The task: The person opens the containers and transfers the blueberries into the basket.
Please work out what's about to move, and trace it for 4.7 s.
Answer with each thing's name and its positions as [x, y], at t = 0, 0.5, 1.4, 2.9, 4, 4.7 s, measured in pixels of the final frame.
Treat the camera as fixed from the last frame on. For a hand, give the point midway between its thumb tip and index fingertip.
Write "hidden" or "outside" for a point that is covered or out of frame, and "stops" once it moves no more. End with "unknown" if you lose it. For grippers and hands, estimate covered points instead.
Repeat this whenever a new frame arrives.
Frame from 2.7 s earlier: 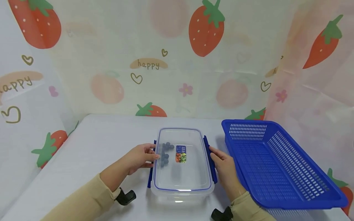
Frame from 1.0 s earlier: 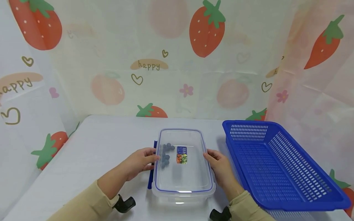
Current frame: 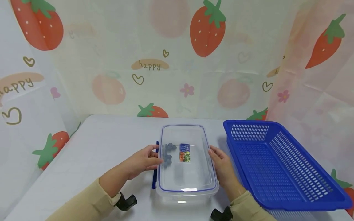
clear lid with blue seal and label: [185, 157] [188, 155] [189, 155] [169, 140] [96, 143] [95, 157]
left hand: [162, 150] [164, 149] [165, 148] [144, 135] [73, 142] [76, 155]
right hand: [204, 146] [206, 146] [209, 146] [195, 133] [129, 132] [125, 148]

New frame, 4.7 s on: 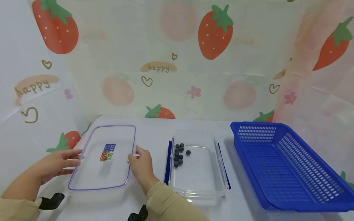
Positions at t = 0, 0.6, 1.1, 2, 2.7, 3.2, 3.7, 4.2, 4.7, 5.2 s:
clear lid with blue seal and label: [107, 156] [113, 163] stops
left hand: [88, 154] [96, 160] [95, 161] [94, 161] [93, 151] [99, 136] [112, 121] [135, 123] [160, 140] [171, 150]
right hand: [135, 147] [138, 156] [137, 157] [138, 157] [129, 150] [119, 132] [138, 100] [181, 100] [201, 114] [198, 119]

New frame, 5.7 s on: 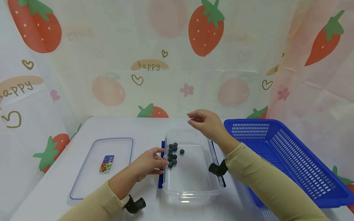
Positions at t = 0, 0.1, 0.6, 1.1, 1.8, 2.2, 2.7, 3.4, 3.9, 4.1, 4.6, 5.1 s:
blueberry: [182, 152] [182, 152] [182, 152] [182, 152] [182, 152] [182, 152] [180, 154] [179, 152] [175, 144] [176, 139] [192, 120] [222, 111]
right hand: [185, 119] [184, 118] [177, 122] [174, 131] [174, 141] [176, 147] [178, 152] [178, 148] [174, 142] [174, 137] [189, 120] [216, 111]

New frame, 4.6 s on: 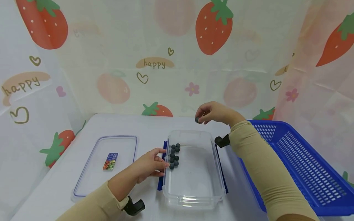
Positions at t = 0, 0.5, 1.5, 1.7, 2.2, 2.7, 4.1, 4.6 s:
blueberry: [197, 120] [228, 112] [244, 127] [245, 128] [246, 128] hidden [265, 143] [265, 143]
right hand: [194, 120] [222, 112] [238, 126] [238, 127] [239, 127] [237, 122] [175, 136] [173, 147]

